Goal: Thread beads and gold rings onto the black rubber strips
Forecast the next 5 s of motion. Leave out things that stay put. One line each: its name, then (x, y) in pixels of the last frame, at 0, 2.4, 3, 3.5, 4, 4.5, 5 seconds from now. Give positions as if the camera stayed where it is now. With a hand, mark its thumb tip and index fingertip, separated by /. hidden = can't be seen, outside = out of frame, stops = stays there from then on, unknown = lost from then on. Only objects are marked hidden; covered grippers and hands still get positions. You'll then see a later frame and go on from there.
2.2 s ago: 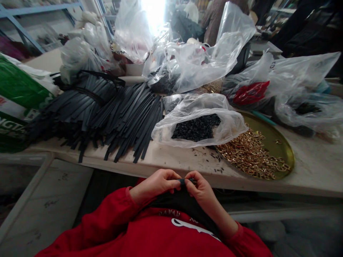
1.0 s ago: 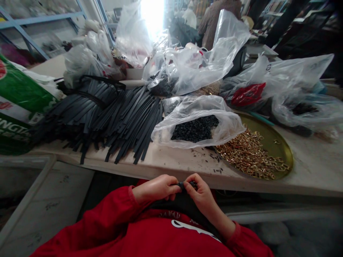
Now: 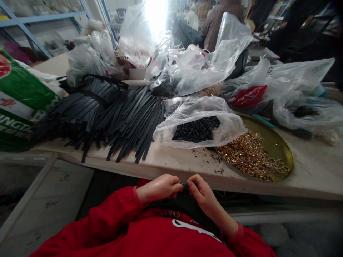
black rubber strip: (184, 186) (177, 153) stops
black rubber strip: hidden (165, 179) (168, 171) (169, 168) (175, 172) (179, 172) (175, 181)
small black bead: hidden hidden hidden hidden (197, 153) (193, 161) (190, 166)
left hand: (184, 187)/(178, 196) (180, 184)/(178, 184) (178, 160)/(181, 158) (178, 158)/(181, 156) (183, 165)/(186, 165) (181, 174)/(188, 172) (180, 179)/(188, 177)
right hand: (189, 182)/(189, 186) (210, 160)/(208, 165) (206, 132)/(206, 130) (204, 137)/(202, 136) (198, 151)/(201, 152) (194, 161)/(193, 158) (190, 165)/(190, 163)

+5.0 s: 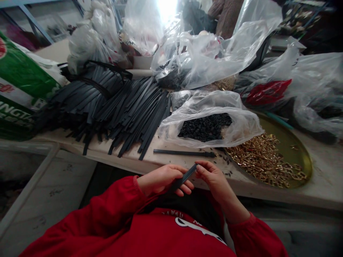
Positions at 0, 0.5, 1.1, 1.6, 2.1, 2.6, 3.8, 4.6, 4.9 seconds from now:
black rubber strip: (180, 182) (188, 174) (199, 170) (199, 164) (204, 173) (200, 161) (185, 164) (185, 172) (185, 173)
small black bead: (196, 166) (190, 174) hidden hidden hidden hidden hidden hidden hidden
gold ring: hidden hidden hidden hidden hidden (232, 153) (193, 171) (193, 169) (190, 170)
left hand: (186, 180)/(195, 178) (188, 177)/(185, 187) (197, 171)/(195, 165) (201, 165)/(196, 170) (202, 174)/(200, 179) (203, 165)/(199, 169) (189, 168)/(184, 172) (184, 175)/(182, 184) (191, 177)/(188, 182)
right hand: (197, 166)/(196, 163) (192, 173)/(189, 170) (193, 172)/(193, 166) (247, 138)/(244, 140) (247, 141)/(242, 143) (233, 157)/(229, 157) (191, 174)/(190, 174) (195, 170)/(196, 165) (194, 170)/(195, 168)

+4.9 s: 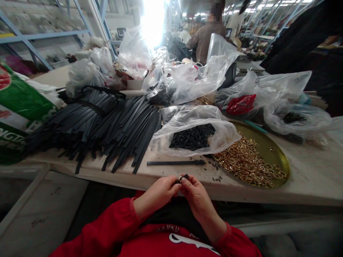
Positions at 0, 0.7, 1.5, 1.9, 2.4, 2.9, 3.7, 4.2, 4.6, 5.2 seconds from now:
black rubber strip: (177, 182) (181, 183) (184, 184) (184, 182) (186, 189) (179, 170) (180, 159) (176, 166) (148, 179) (180, 171)
gold ring: (181, 178) (183, 181) (182, 186) (178, 183) (180, 187) hidden hidden hidden hidden hidden
small black bead: hidden hidden hidden hidden hidden (198, 145) (186, 156) (183, 165) (183, 163) (184, 171)
left hand: (182, 185)/(180, 191) (179, 186)/(179, 192) (183, 187)/(177, 191) (181, 185)/(175, 189) (183, 188)/(176, 191) (182, 171)/(181, 176) (182, 159)/(181, 165) (178, 166)/(177, 168) (179, 165)/(177, 167) (181, 173)/(181, 178)
right hand: (184, 178)/(185, 176) (186, 179)/(186, 181) (186, 185)/(185, 189) (181, 188)/(181, 182) (185, 190)/(185, 191) (197, 147)/(195, 151) (186, 158)/(185, 153) (186, 165)/(184, 162) (185, 165)/(185, 161) (185, 171)/(183, 167)

